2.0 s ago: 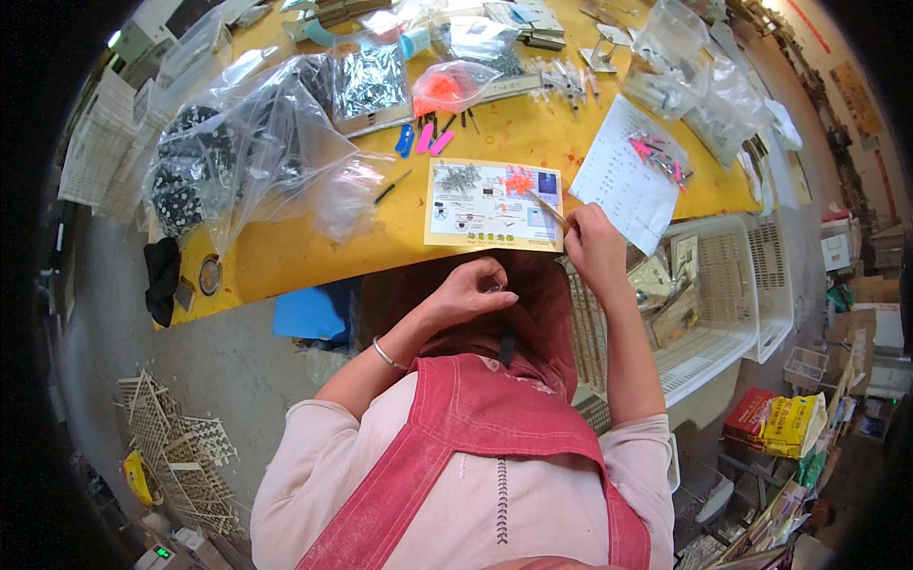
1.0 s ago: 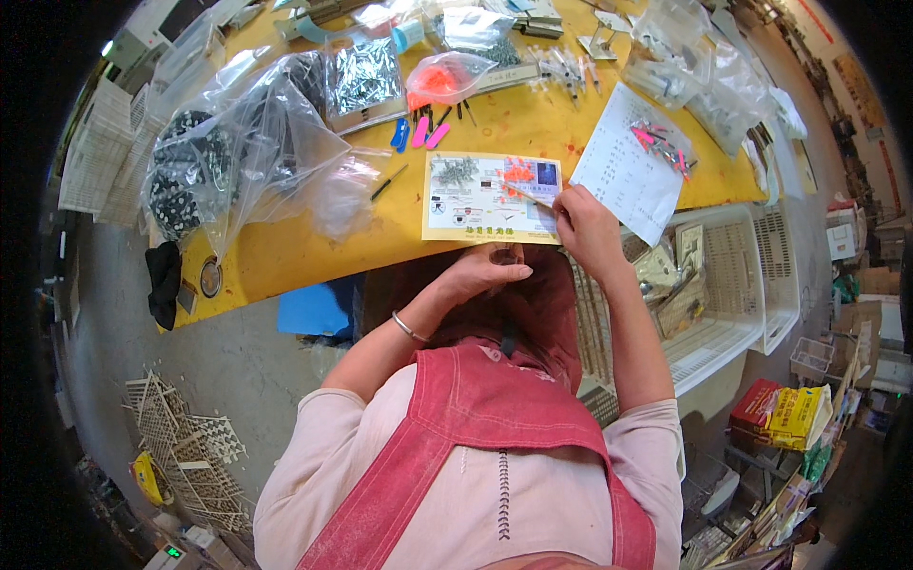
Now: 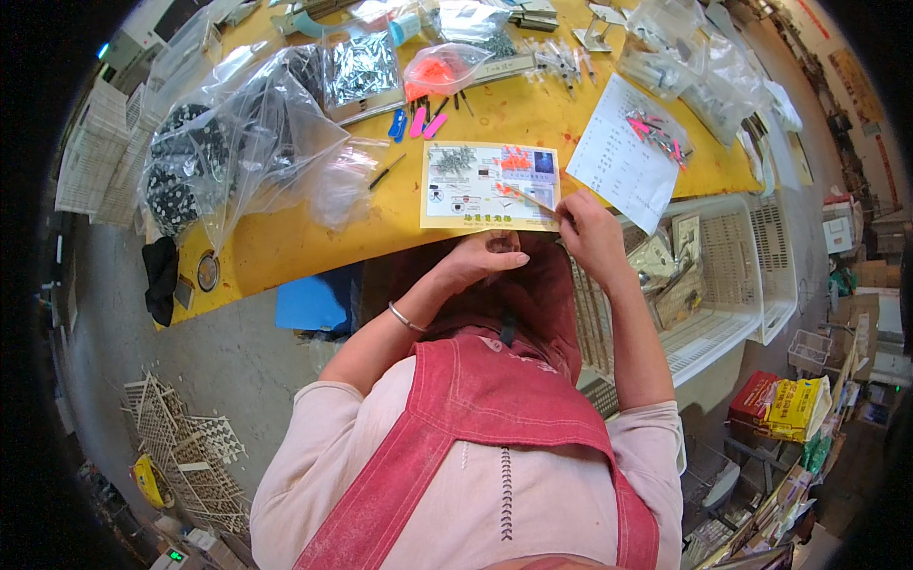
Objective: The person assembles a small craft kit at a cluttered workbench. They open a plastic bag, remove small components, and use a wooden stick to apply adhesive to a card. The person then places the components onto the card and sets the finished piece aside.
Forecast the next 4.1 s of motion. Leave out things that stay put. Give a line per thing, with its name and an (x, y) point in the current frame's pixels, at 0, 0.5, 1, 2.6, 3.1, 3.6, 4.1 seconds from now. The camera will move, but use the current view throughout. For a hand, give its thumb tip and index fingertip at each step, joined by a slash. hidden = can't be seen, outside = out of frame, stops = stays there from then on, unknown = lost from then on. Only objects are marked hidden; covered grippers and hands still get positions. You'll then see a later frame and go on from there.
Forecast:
thin wooden stick: (534, 199) (531, 201) (528, 199) (520, 216) (521, 205) (509, 218) (462, 221)
right hand: (564, 218)/(563, 214) (564, 219)/(562, 215) (559, 215)/(559, 210) (559, 241)/(559, 234) (553, 228)/(553, 222) (540, 243)/(541, 236) (492, 240)/(496, 235)

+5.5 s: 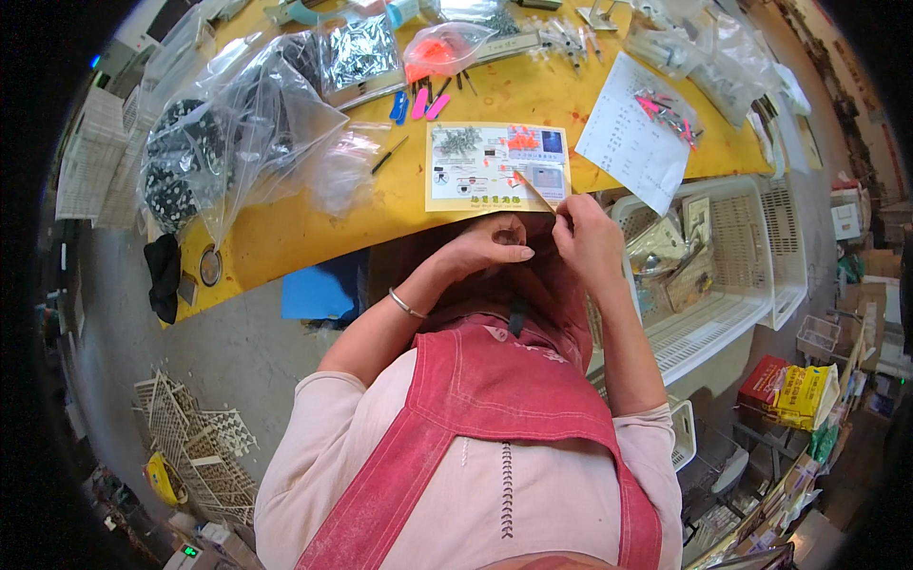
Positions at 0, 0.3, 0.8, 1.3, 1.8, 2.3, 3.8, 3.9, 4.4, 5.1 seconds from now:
thin wooden stick: (535, 191) (527, 173) (527, 184) (544, 195) (529, 181) (524, 199) (538, 163) stops
left hand: (528, 257)/(521, 248) (529, 254)/(522, 245) (533, 253)/(526, 244) (535, 242)/(528, 227) (537, 237)/(531, 218) (537, 233)/(535, 208) (529, 237)/(523, 217) stops
right hand: (560, 216)/(565, 214) (558, 190)/(560, 187) (562, 200)/(563, 197) (577, 215)/(577, 209) (564, 197)/(566, 193) (554, 219)/(557, 214) (564, 180)/(566, 174) stops

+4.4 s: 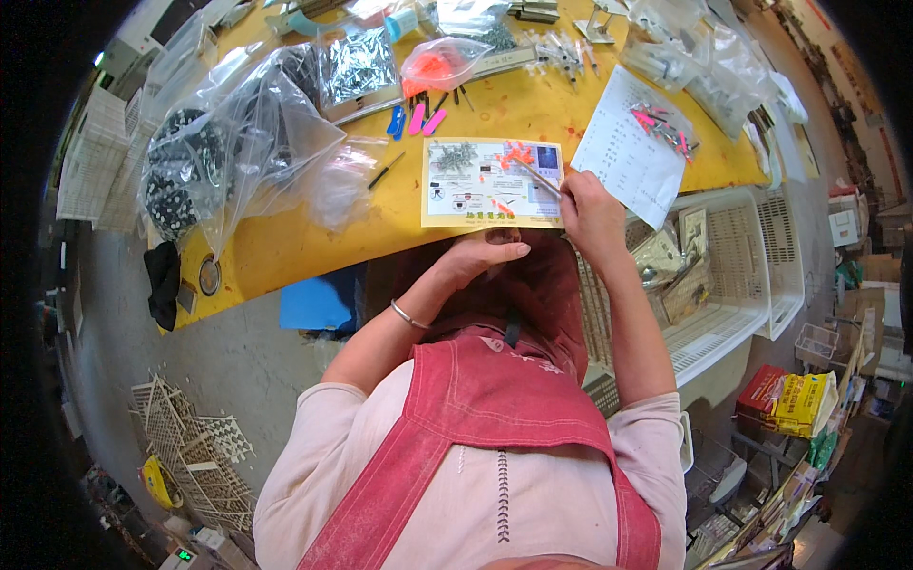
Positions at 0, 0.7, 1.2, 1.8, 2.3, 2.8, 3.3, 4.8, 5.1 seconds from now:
thin wooden stick: (539, 177) (536, 177) (530, 175) (522, 174) (505, 178) (508, 200) (549, 210) (548, 183) (544, 186)
small clear plastic bag: (501, 237) (503, 237) (501, 237) (501, 237) (500, 236) (500, 235) (527, 260) (503, 246) (502, 245)
left hand: (524, 252)/(520, 229) (528, 252)/(521, 232) (529, 249)/(520, 236) (528, 250)/(524, 227) (520, 252)/(516, 232) (524, 245)/(525, 219) (553, 237)/(552, 218) (525, 247)/(515, 236) (525, 247)/(518, 232)
right hand: (565, 197)/(567, 191) (560, 194)/(562, 190) (555, 193)/(558, 189) (552, 193)/(553, 189) (538, 191)/(542, 186) (543, 212)/(547, 207) (563, 238)/(564, 234) (569, 210)/(573, 207) (563, 210)/(568, 206)

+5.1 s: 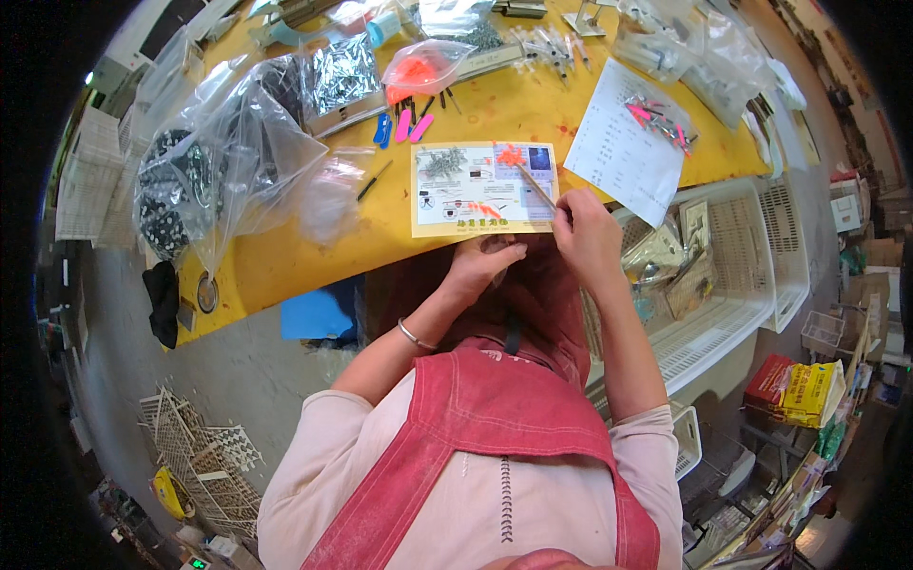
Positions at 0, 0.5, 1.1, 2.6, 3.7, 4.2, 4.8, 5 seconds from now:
thin wooden stick: (538, 188) (529, 183) (528, 179) (519, 235) (508, 209) (507, 244) (497, 215) (498, 234)
small clear plastic bag: (498, 249) (495, 247) (496, 246) (494, 248) (489, 247) (485, 247) (480, 245) (478, 247)
bunch of tiny orange pieces: (486, 209) (486, 209) (486, 209) (486, 212) (482, 208) (478, 224) (473, 209) (471, 224)
left hand: (521, 251)/(513, 235) (520, 250)/(514, 225) (518, 247)/(515, 226) (518, 243)/(513, 215) (512, 242)/(504, 234) (510, 239)/(508, 228) (504, 241)/(501, 233) (503, 243)/(501, 235)
right hand: (558, 212)/(563, 208) (554, 202)/(557, 200) (552, 199)/(555, 194) (545, 258)/(548, 252) (540, 227)/(543, 221) (536, 263)/(539, 259) (534, 231)/(536, 229) (534, 250)/(536, 246)

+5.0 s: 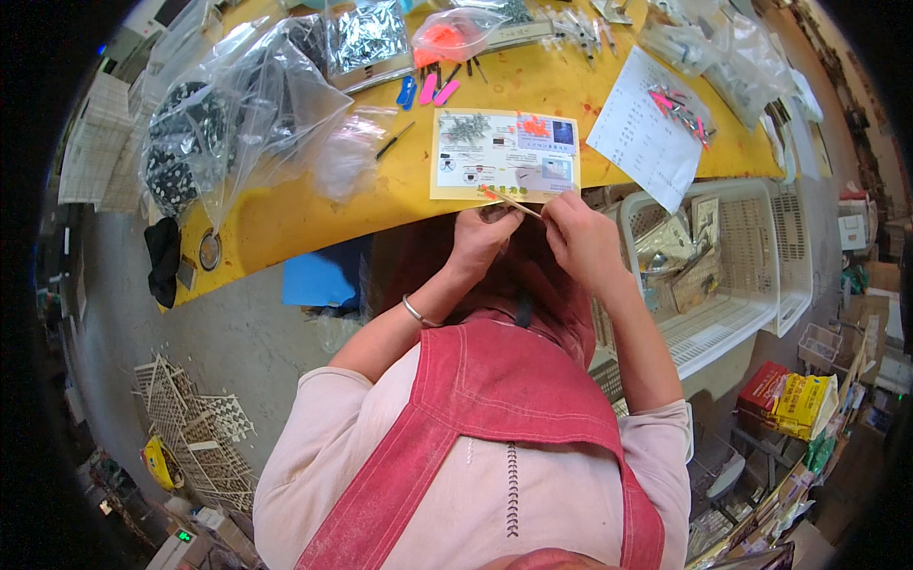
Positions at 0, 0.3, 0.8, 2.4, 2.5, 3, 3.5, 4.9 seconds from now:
thin wooden stick: (516, 204) (517, 200) (509, 209) (498, 170) (500, 169) (492, 164) stops
right hand: (551, 223)/(553, 219) (548, 220)/(551, 216) (545, 222)/(549, 218) (534, 189)/(538, 185) (534, 187)/(538, 184) (525, 183)/(528, 177) stops

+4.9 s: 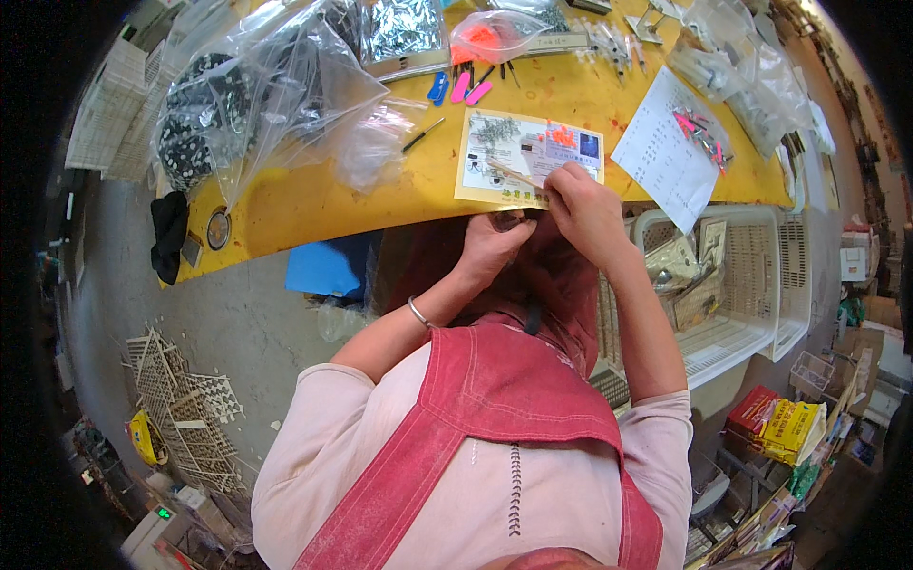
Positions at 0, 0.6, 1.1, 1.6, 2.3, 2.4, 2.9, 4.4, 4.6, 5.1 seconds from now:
thin wooden stick: (516, 174) (514, 178) (513, 182) (511, 179) (522, 155) (520, 156) (518, 160) (506, 164) (505, 167) (507, 172)

